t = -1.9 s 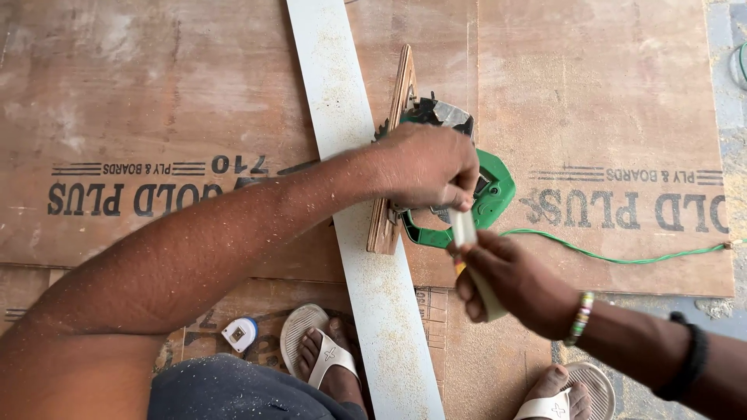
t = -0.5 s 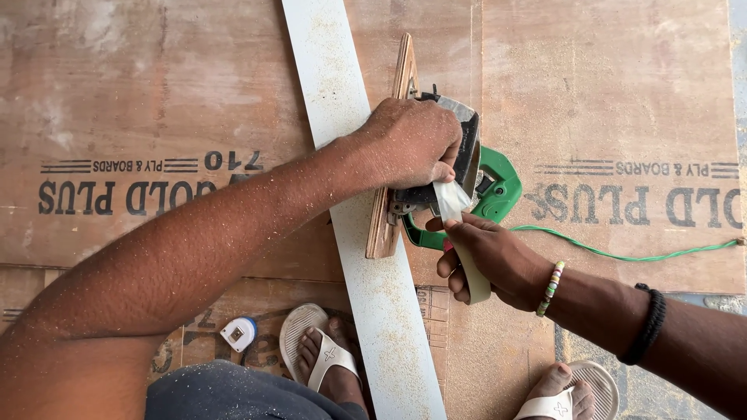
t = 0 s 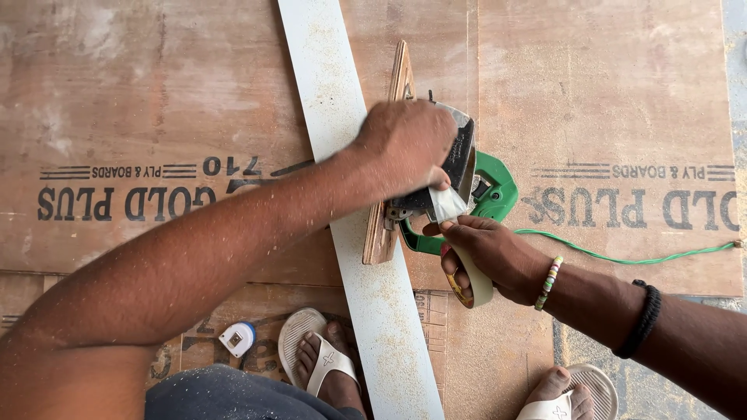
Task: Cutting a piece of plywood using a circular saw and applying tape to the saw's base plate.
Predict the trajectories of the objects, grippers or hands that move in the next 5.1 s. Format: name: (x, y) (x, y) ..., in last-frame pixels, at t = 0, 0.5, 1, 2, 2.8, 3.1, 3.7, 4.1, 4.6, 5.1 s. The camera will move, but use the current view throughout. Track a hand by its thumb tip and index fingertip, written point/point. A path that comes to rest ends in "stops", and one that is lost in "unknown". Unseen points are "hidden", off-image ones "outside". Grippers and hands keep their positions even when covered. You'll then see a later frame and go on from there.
roll of masking tape: (467, 274) (461, 275) (448, 273) (444, 272) (450, 266) (453, 269) (473, 292) (458, 268) (491, 266) (571, 205)
left hand: (439, 192)/(414, 154) (438, 199)/(416, 179) (423, 186)/(408, 182) (453, 224)/(445, 178) (446, 225)/(450, 172) (448, 225)/(449, 174) (447, 223)/(452, 177) (442, 215)/(454, 178) (446, 217)/(457, 180) (433, 73)/(403, 47)
right hand: (443, 222)/(429, 236) (447, 226)/(430, 243) (443, 223)/(430, 245) (451, 223)/(435, 236) (452, 220)/(453, 235) (452, 225)/(448, 242) (467, 246)/(448, 228) (453, 224)/(450, 227) (476, 224)/(461, 243) (540, 162)/(532, 185)

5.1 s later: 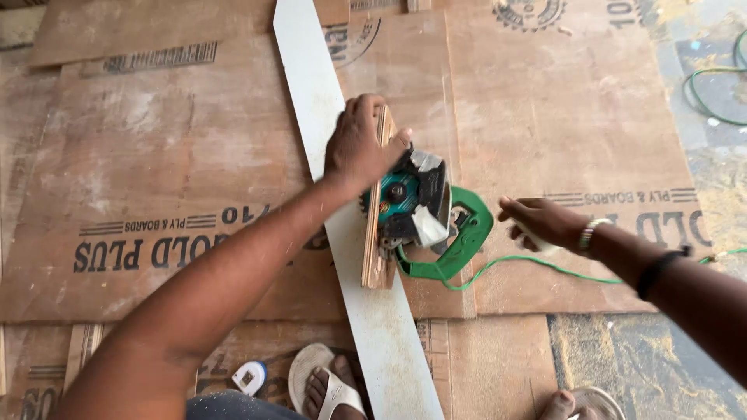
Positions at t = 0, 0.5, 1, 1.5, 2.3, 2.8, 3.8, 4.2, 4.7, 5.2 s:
green circular saw with plywood base: (420, 210) (414, 223) (460, 164) (460, 206) (449, 173) (461, 168) (456, 164) (456, 164) (456, 164) (465, 153)
roll of masking tape: (535, 236) (502, 236) (514, 242) (481, 253) (547, 193) (476, 201) (462, 224) (438, 220) (436, 221) (457, 246)
left hand: (406, 135)/(382, 118) (395, 121)/(381, 125) (454, 83)/(434, 90) (414, 175)/(415, 168) (419, 163)/(394, 156) (436, 158)/(432, 98) (406, 127)/(391, 129) (395, 132)/(385, 136) (410, 130)/(400, 145) (427, 147)/(418, 142)
right hand: (503, 201)/(502, 222) (463, 210)/(468, 232) (471, 228)/(493, 234) (464, 248)/(464, 248) (509, 164)/(507, 169) (479, 213)/(463, 152) (432, 188)/(425, 187) (417, 180)/(412, 169) (416, 186)/(406, 190) (461, 242)/(451, 208)

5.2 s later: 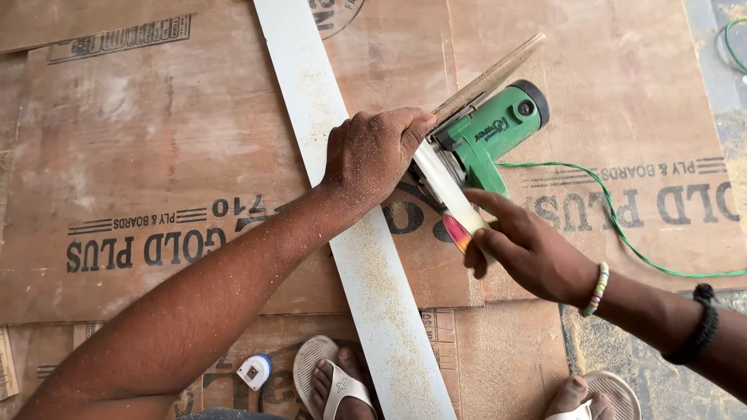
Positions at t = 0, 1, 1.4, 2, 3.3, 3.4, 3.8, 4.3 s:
green circular saw with plywood base: (479, 131) (479, 129) (490, 124) (480, 131) (475, 142) (474, 141) (474, 144) (472, 147)
roll of masking tape: (469, 234) (462, 258) (457, 248) (457, 242) (458, 239) (460, 256) (447, 258) (504, 296)
left hand: (434, 125)/(423, 118) (425, 119)/(412, 125) (431, 120)/(417, 129) (454, 222)/(395, 140) (454, 214)/(391, 157) (455, 214)/(391, 155) (459, 212)/(397, 155) (450, 213)/(394, 154)
right hand: (474, 231)/(462, 191) (458, 228)/(445, 249) (452, 216)/(439, 236) (442, 215)/(438, 231) (453, 214)/(446, 235) (455, 213)/(449, 235) (459, 218)/(454, 233) (464, 285)/(469, 299)

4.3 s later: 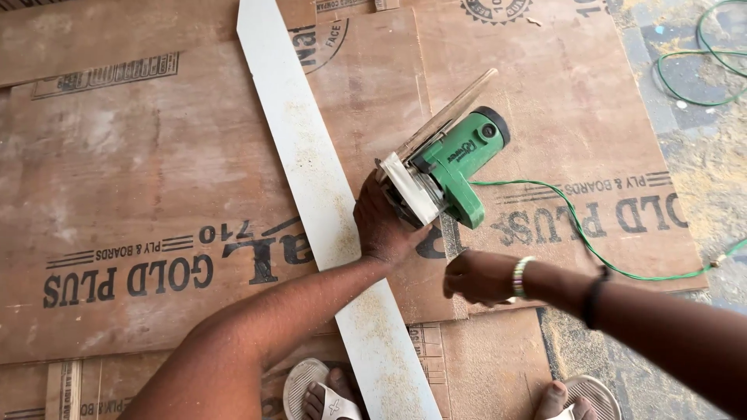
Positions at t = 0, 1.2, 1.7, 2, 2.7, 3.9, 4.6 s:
green circular saw with plywood base: (445, 159) (467, 141) (467, 141) (467, 141) (467, 141) (453, 154) (455, 148)
roll of masking tape: (484, 294) (473, 172) (470, 193) (463, 196) (463, 201) (474, 245) (465, 249)
left hand: (431, 220)/(377, 169) (452, 127)/(442, 132) (390, 100)/(379, 107) (389, 111)/(378, 118) (401, 127)/(371, 103) (414, 132)/(402, 138) (409, 132)/(397, 135)
right hand: (448, 286)/(453, 299) (471, 191)/(450, 118) (431, 152)/(423, 175) (427, 150)/(417, 176) (431, 162)/(422, 185) (469, 244)/(458, 211) (447, 231)/(439, 243)

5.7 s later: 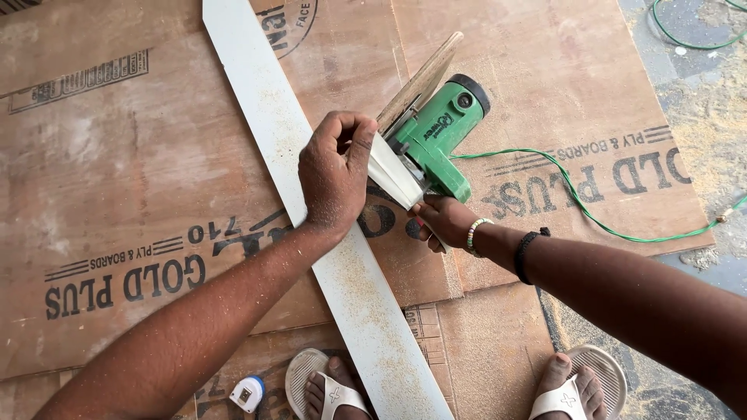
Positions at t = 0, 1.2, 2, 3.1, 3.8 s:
green circular saw with plywood base: (427, 135) (428, 134) (431, 135) (436, 139) (437, 152)
roll of masking tape: (432, 230) (431, 229) (430, 240) (473, 267) (470, 247)
left hand: (374, 123)/(367, 130) (415, 198)/(349, 138) (430, 207)/(360, 158) (425, 216)/(361, 160) (338, 172)/(350, 133)
right hand: (416, 204)/(412, 218) (416, 205)/(412, 217) (431, 210)/(431, 223) (445, 252)/(447, 258) (439, 240)/(439, 241)

